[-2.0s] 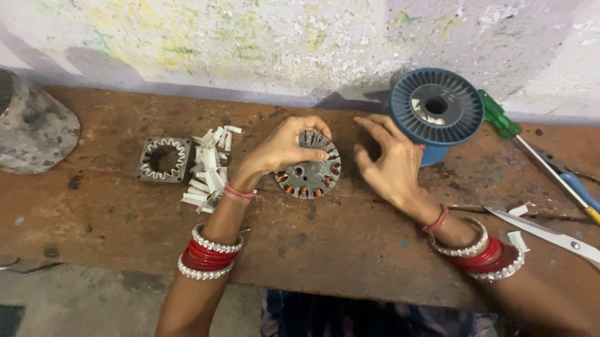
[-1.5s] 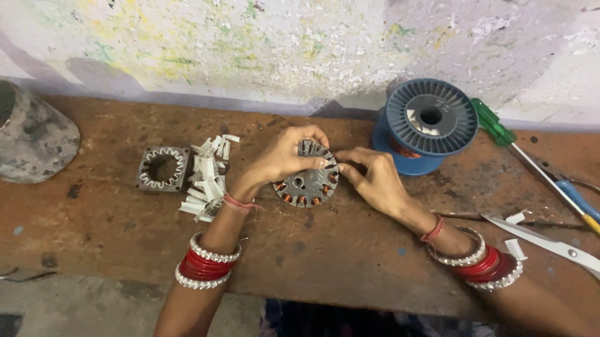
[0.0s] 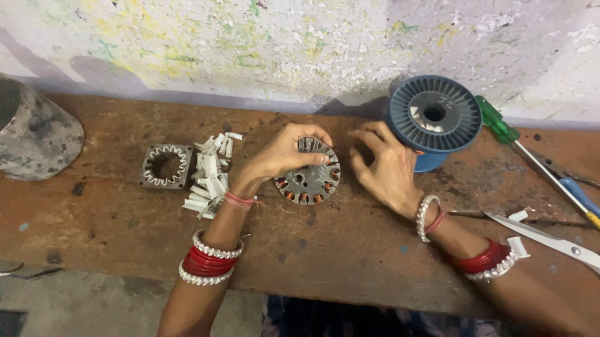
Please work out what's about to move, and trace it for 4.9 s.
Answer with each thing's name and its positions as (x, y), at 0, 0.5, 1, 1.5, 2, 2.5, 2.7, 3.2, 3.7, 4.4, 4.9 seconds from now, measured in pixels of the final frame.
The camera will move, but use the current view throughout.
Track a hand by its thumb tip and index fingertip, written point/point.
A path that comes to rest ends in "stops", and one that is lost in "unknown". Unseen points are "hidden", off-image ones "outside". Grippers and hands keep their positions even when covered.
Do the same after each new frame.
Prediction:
left hand: (326, 163)/(331, 147) (327, 158)/(331, 143) (324, 144)/(329, 141) (326, 166)/(330, 145) stops
right hand: (360, 152)/(355, 136) (352, 165)/(338, 135) (348, 163)/(346, 159) (359, 148)/(358, 144) (354, 164)/(339, 139) (349, 164)/(345, 161) (357, 153)/(354, 151) (355, 162)/(345, 133) (350, 161)/(347, 155) (355, 147)/(351, 149) (361, 137)/(353, 142)

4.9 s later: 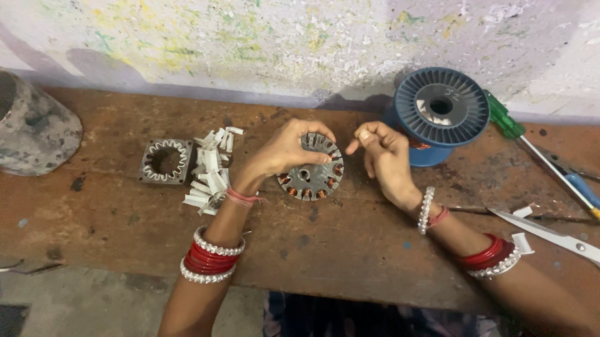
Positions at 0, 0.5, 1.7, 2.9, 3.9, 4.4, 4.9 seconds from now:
round metal stator with copper coils: (310, 167) (303, 163) (293, 159) stops
blue spool of copper wire: (436, 115) (436, 115) (444, 114) (451, 110) (494, 138) (480, 176) (459, 102)
left hand: (328, 164)/(334, 143) (325, 138)/(325, 135) (414, 148)/(404, 99) (351, 107)/(416, 106) (420, 154)/(427, 161) (416, 149)/(419, 148) (404, 150)/(394, 150)
right hand: (364, 131)/(355, 135) (363, 138)/(358, 140) (489, 74)/(487, 60) (543, 74)/(475, 61) outside/(508, 63) (509, 171)/(461, 109) (495, 101)/(538, 40)

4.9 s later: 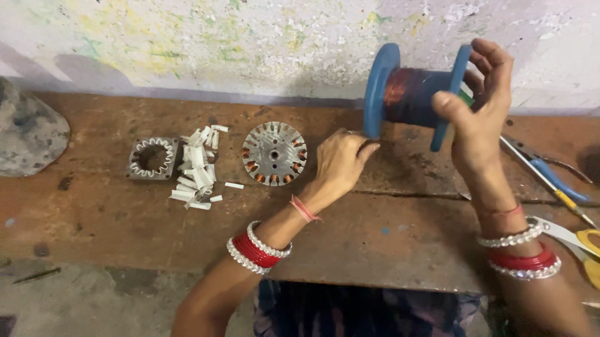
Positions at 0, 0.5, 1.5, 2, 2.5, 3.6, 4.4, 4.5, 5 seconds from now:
blue spool of copper wire: (417, 97) (406, 104) (398, 115) stops
left hand: (376, 144)/(367, 145) (367, 137)/(361, 138) (329, 108)/(343, 57) (308, 138)/(298, 132) (303, 137)/(302, 132) (307, 146)/(307, 142) (300, 131)/(305, 130) stops
right hand: (441, 95)/(477, 43) (438, 80)/(449, 57) (342, 154)/(334, 146) (319, 157)/(316, 147) (317, 156)/(317, 150) (326, 141)/(325, 136) (320, 160)/(309, 130) (320, 162)/(312, 121) (316, 153)/(317, 149)

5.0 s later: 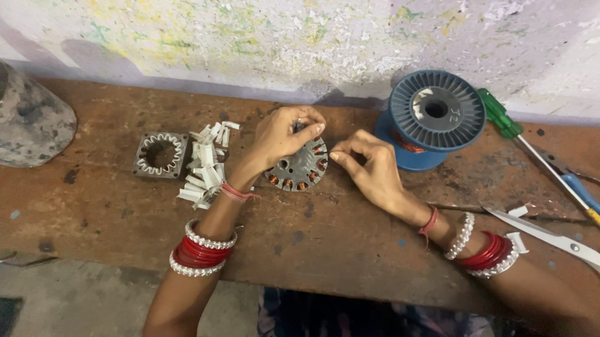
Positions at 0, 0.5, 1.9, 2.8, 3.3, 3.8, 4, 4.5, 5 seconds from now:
left hand: (320, 130)/(321, 125) (321, 133)/(321, 126) (320, 137)/(318, 132) (320, 135)/(318, 132) (322, 140)/(319, 134) (320, 144)/(320, 136) (317, 146)/(321, 136) (315, 145)/(318, 138) (321, 137)/(320, 136)
right hand: (335, 156)/(336, 151) (339, 152)/(339, 145) (352, 149)/(344, 118) (340, 146)/(336, 146) (351, 136)/(351, 137) (352, 132)/(350, 130) (353, 137)/(347, 133) (328, 158)/(324, 146) (332, 149)/(331, 140)

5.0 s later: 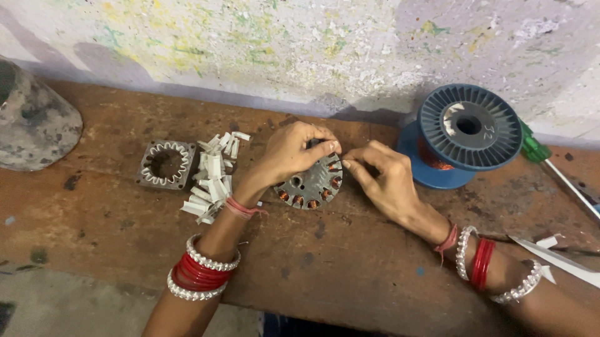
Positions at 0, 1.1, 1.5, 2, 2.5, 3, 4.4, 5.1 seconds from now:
right hand: (349, 164)/(348, 155) (365, 174)/(340, 165) (354, 165)/(354, 155) (355, 163)/(368, 169) (353, 163)/(364, 173) (363, 164)/(364, 178) (371, 170)/(363, 174) (362, 152)/(354, 134)

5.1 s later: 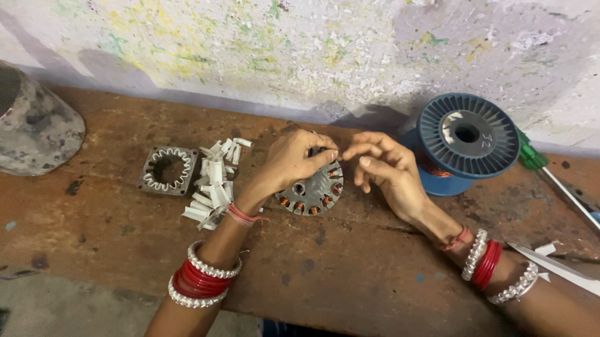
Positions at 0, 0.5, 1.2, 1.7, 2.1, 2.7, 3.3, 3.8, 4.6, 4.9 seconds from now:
left hand: (335, 159)/(335, 155) (333, 158)/(334, 158) (334, 158)/(334, 153) (332, 145)/(333, 148) (337, 154)/(339, 151) (339, 154)/(339, 151) (335, 127)/(343, 131) (440, 191)/(427, 137) (413, 204)/(406, 197) (409, 207)/(412, 186)
right hand: (363, 158)/(354, 140) (362, 168)/(345, 161) (365, 180)/(353, 178) (351, 173)/(342, 156) (349, 171)/(340, 153) (354, 162)/(351, 144) (378, 181)/(366, 170) (395, 197)/(383, 175) (424, 148)/(468, 91) (428, 162)/(473, 84)

